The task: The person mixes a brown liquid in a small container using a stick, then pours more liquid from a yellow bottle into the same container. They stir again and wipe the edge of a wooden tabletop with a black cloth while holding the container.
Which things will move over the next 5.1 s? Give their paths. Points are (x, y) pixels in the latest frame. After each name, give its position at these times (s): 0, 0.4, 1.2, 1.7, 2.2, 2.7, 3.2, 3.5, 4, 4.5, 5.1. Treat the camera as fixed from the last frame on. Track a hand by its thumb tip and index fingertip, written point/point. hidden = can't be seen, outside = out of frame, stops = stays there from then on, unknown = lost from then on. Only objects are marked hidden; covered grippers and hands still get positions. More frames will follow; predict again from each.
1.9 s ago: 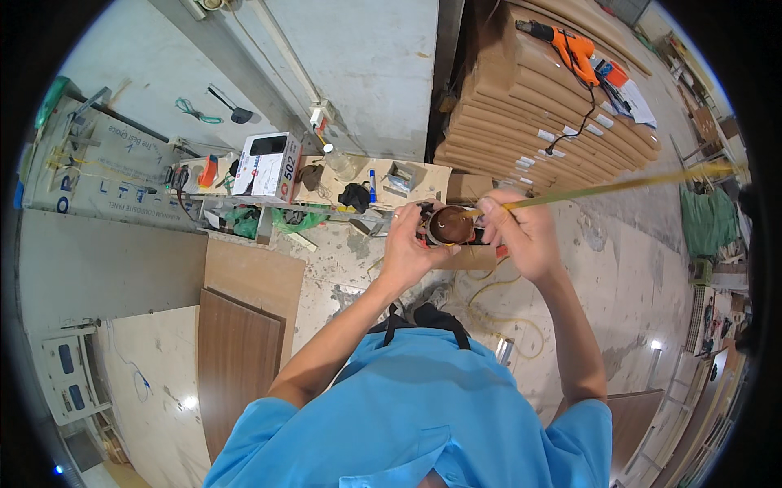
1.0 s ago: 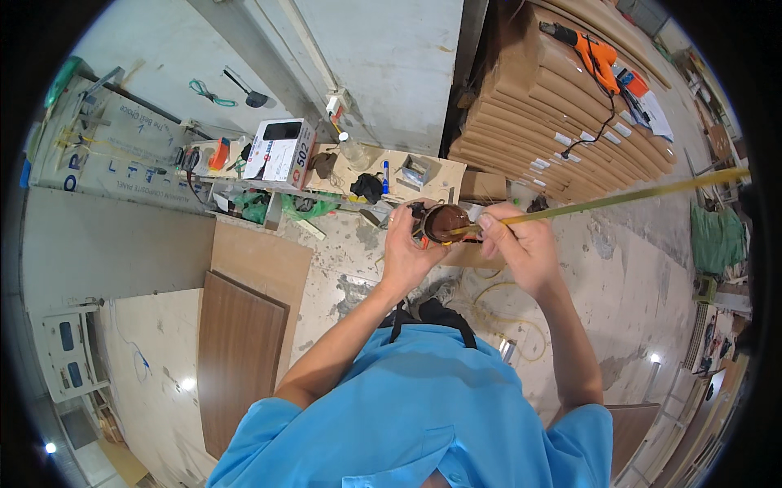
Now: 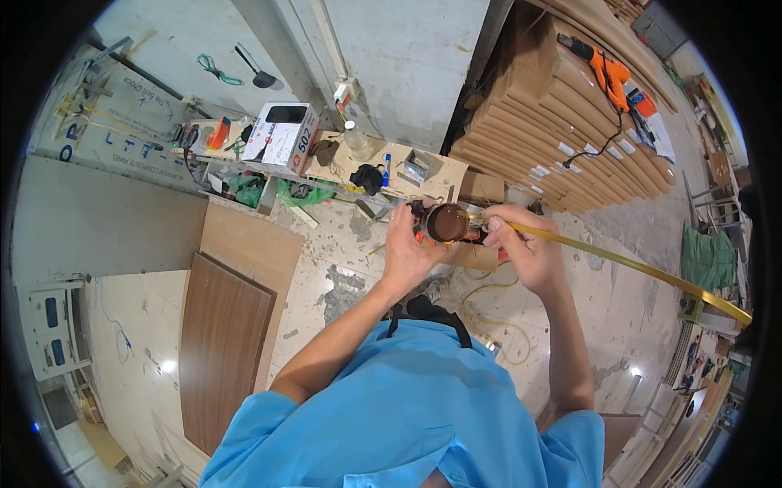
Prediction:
long thin yellow stick: (599, 253) (591, 241) (579, 224) (578, 199) (557, 182) (567, 158) (592, 183) (585, 169) (593, 187) (594, 201) (589, 189)
right hand: (498, 218)/(487, 217) (494, 227)/(481, 230) (481, 222)/(471, 226) (476, 213)/(470, 221) (467, 204)/(463, 216) (475, 200)/(473, 209) (483, 200)/(479, 208) (486, 204)/(482, 211) (485, 206)/(479, 215) (488, 207)/(480, 214) (488, 212)/(482, 223)

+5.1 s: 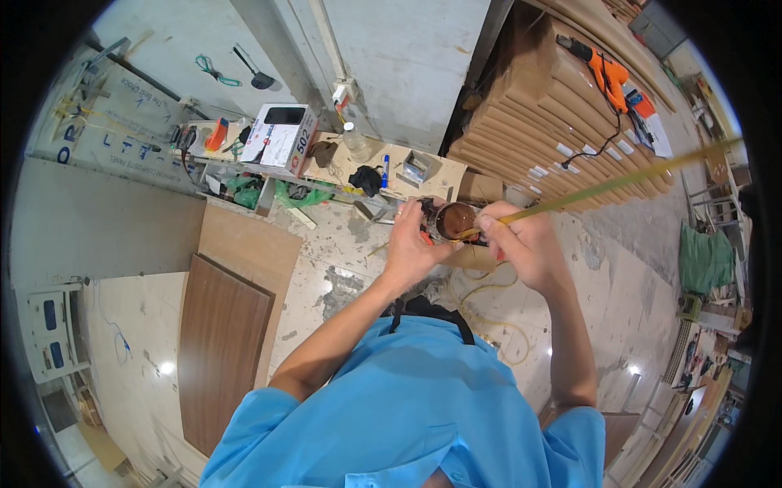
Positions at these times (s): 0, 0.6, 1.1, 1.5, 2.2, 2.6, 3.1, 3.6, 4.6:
small round metal container: (456, 222) (451, 219) (444, 221) (445, 222) (445, 227) (441, 226) (425, 222) (415, 220) (411, 233)
long thin yellow stick: (589, 192) (590, 224) (599, 247) (595, 234) (589, 203) (579, 177) (541, 137) (525, 127) (516, 136)
left hand: (456, 244)/(441, 207) (452, 241)/(438, 204) (445, 240)/(430, 202) (445, 244)/(428, 206) (449, 249)/(431, 212) (445, 250)/(427, 210) (429, 250)/(411, 207) (423, 247)/(398, 210) (431, 255)/(396, 226)
right hand: (489, 214)/(483, 225) (505, 217)/(492, 224) (509, 220)/(497, 222) (497, 219)/(484, 224) (497, 214)/(485, 224) (475, 205)/(475, 208) (443, 201)/(444, 213) (431, 196)/(437, 209) (431, 201)/(443, 223)

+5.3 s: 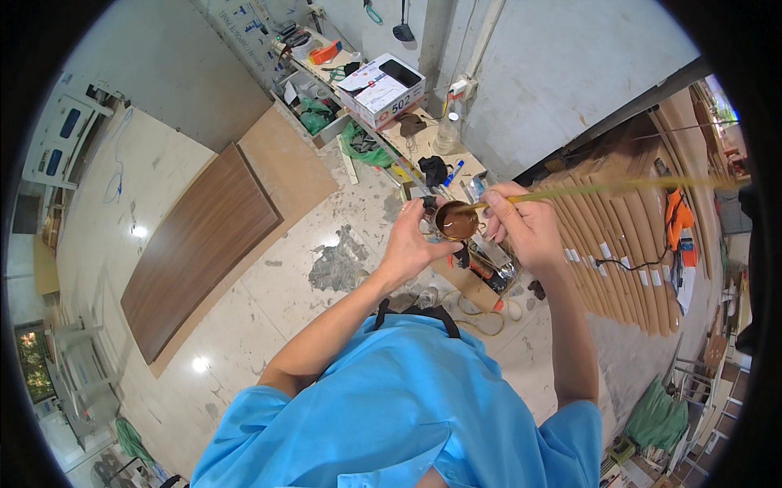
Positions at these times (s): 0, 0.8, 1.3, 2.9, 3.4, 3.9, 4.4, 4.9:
small round metal container: (457, 221) (455, 221) (457, 223) (444, 222) (432, 220) (437, 223) (443, 229) (447, 233)
long thin yellow stick: (589, 189) (572, 153) (576, 157) (595, 228) (587, 262) (571, 250) (590, 241) (592, 229)
left hand: (458, 248)/(445, 207) (453, 246)/(442, 208) (453, 248)/(443, 208) (448, 247)/(435, 204) (439, 242)/(421, 198) (439, 244)/(423, 203) (444, 252)/(428, 212) (447, 256)/(432, 218)
right hand: (492, 200)/(487, 218) (478, 202)/(475, 223) (481, 205)/(488, 229) (507, 211)/(492, 217) (524, 234)/(509, 230) (493, 232)/(481, 231) (499, 226)/(488, 229) (500, 222)/(488, 230)

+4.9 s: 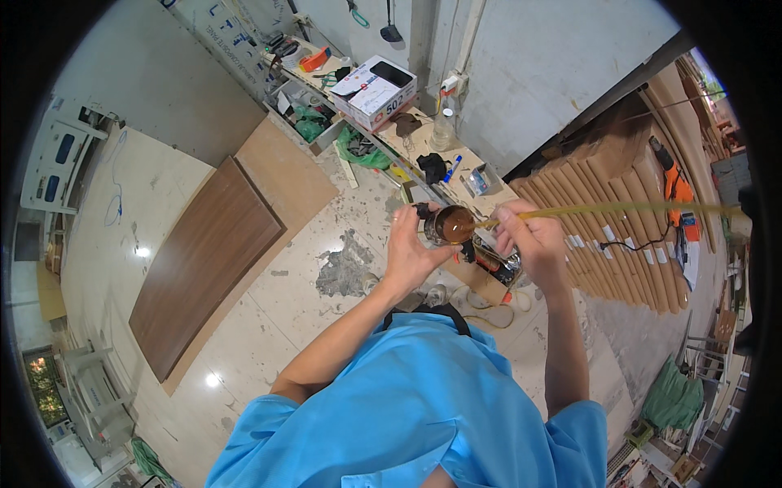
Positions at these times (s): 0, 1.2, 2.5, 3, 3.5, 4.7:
small round metal container: (452, 226) (449, 221) (440, 218) (439, 216) (438, 219) (473, 247)
long thin yellow stick: (594, 207) (600, 247) (591, 210) (592, 227) (595, 223) (620, 234)
left hand: (454, 248)/(436, 211) (456, 247)/(434, 208) (448, 238)/(423, 203) (445, 238)/(421, 202) (443, 241)/(420, 206) (467, 273)/(484, 245)
right hand: (504, 209)/(493, 218) (547, 235)/(532, 236) (542, 198)/(528, 202) (536, 217)/(523, 217) (540, 213)/(525, 218) (534, 269)/(522, 274)

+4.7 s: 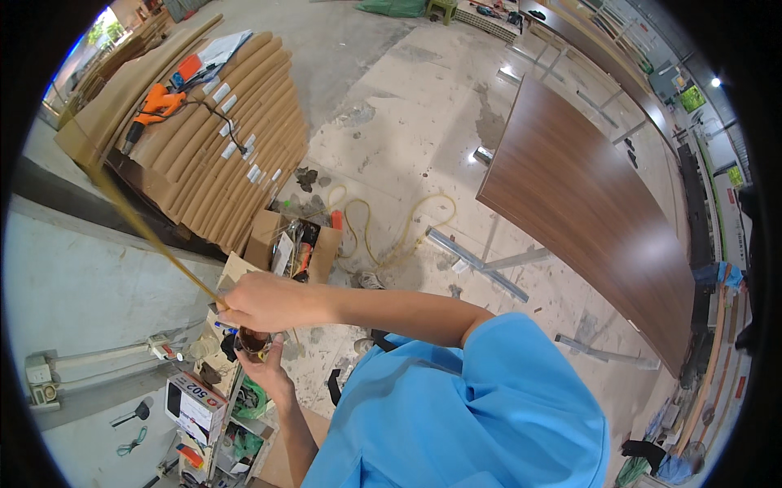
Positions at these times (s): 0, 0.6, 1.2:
small round metal container: (254, 340) (254, 319) (261, 318)
long thin yellow stick: (159, 244) (179, 227) (187, 232)
left hand: (278, 338)/(251, 329) (279, 321)/(249, 309) (288, 317)/(255, 304)
right hand: (224, 321)/(240, 316) (228, 293)/(246, 290) (239, 292)/(251, 291)

